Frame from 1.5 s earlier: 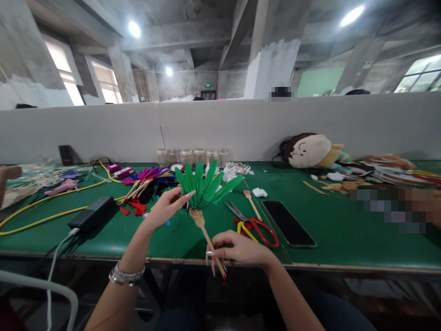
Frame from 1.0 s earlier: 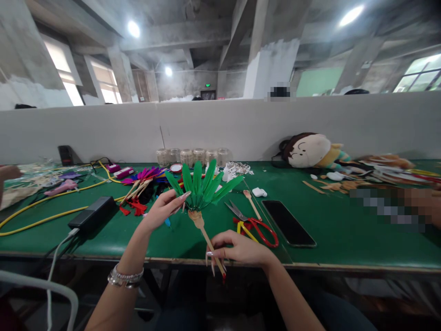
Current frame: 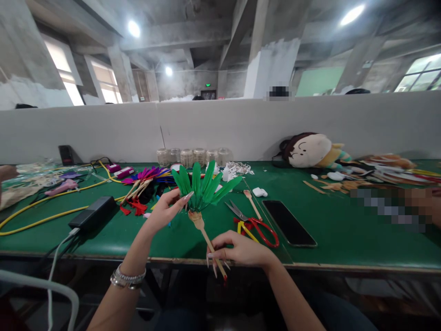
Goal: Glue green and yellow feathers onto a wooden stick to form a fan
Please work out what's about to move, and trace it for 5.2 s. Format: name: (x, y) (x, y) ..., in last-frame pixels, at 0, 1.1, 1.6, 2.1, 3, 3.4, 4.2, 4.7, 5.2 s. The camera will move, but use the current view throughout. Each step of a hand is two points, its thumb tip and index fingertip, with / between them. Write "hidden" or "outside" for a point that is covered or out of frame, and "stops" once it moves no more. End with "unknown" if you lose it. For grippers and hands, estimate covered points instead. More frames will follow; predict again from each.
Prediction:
left hand: (190, 197)/(185, 205) (192, 192)/(187, 190) (192, 192)/(189, 192) (192, 191)/(191, 187) (189, 197)/(187, 200) (193, 203)/(183, 213) (196, 202)/(180, 213) (197, 198)/(187, 207) (192, 194)/(190, 199)

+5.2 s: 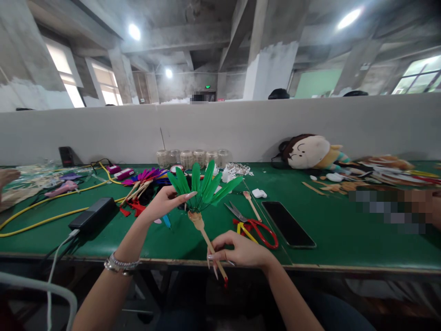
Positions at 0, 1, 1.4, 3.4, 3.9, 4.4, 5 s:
wooden stick fan with green feathers: (196, 213) (196, 215) (196, 213) (198, 212) (194, 213) (194, 213) (222, 188)
left hand: (192, 195)/(189, 200) (193, 198)/(193, 200) (192, 194)/(187, 202) (195, 198)/(191, 199) (204, 204)/(204, 203) (205, 205)/(211, 208) (150, 191)/(158, 199)
right hand: (211, 257)/(210, 265) (211, 261)/(206, 265) (212, 257)/(208, 262) (214, 256)/(208, 259) (212, 257)/(206, 258) (212, 257)/(206, 260) (213, 225)/(207, 226)

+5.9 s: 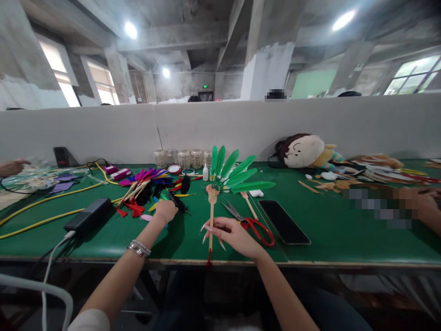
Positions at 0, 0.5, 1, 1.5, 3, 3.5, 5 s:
green feather: (166, 195) (164, 193) (162, 189) (158, 186) (174, 200) (187, 202) (182, 188)
left hand: (176, 207)/(172, 210) (165, 204)/(168, 207) (166, 201)/(161, 206) (157, 197)/(155, 202) (175, 203)/(171, 211) (180, 208)/(178, 213) (187, 203)/(186, 201)

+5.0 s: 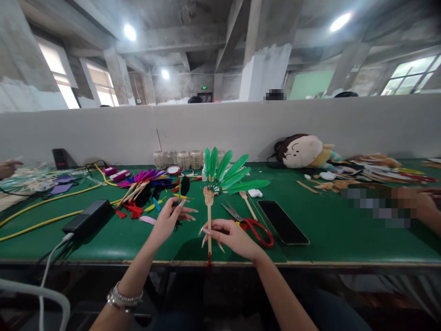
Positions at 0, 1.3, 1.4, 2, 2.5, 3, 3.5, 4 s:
wooden stick fan with green feathers: (210, 190) (209, 191) (209, 191) (208, 193) (203, 199) (200, 205) (198, 206) (198, 208)
green feather: (181, 188) (160, 194) (158, 194) (156, 198) (164, 191) (169, 183) stops
left hand: (185, 203)/(185, 202) (181, 201)/(186, 207) (179, 199)/(186, 205) (178, 197)/(187, 203) (180, 196)/(169, 213) (187, 190)/(179, 204) (185, 188)/(180, 201) (186, 188)/(179, 200)
right hand: (206, 230)/(201, 232) (206, 231)/(201, 234) (206, 231)/(201, 234) (206, 234)/(201, 236) (206, 243)/(201, 246) (207, 250)/(200, 252) (207, 252)/(199, 254) (208, 255)/(200, 258)

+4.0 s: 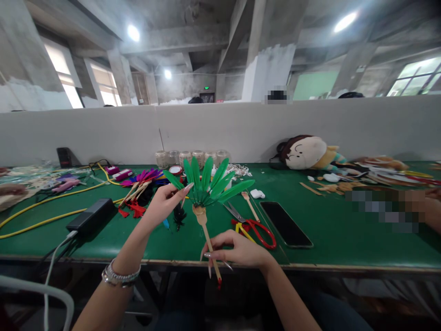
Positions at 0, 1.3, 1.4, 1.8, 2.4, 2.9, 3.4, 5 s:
wooden stick fan with green feathers: (201, 209) (196, 212) (196, 212) (197, 212) (197, 213) (197, 214) (196, 211) (192, 212)
green feather: (174, 180) (173, 183) (173, 183) (171, 184) (170, 187) (170, 188) (170, 185) (162, 190)
left hand: (189, 188)/(182, 200) (192, 200)/(182, 210) (192, 199)/(180, 211) (193, 200)/(186, 211) (193, 202)/(185, 212) (194, 203)/(185, 215) (190, 199)/(182, 214) (184, 198)/(187, 197)

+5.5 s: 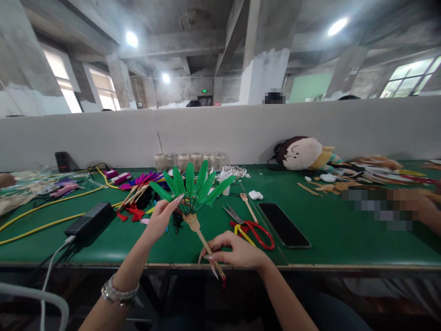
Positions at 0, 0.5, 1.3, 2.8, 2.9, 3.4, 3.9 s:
wooden stick fan with green feathers: (191, 214) (191, 215) (204, 196) (209, 194) (209, 193) (209, 193) (224, 186)
yellow feather: hidden hidden hidden hidden hidden (183, 195) (186, 205)
right hand: (209, 258)/(200, 258) (208, 259)/(200, 260) (208, 236)/(200, 236) (207, 230)/(204, 228) (207, 230)/(203, 228) (207, 230)/(203, 228) (217, 214)/(214, 215)

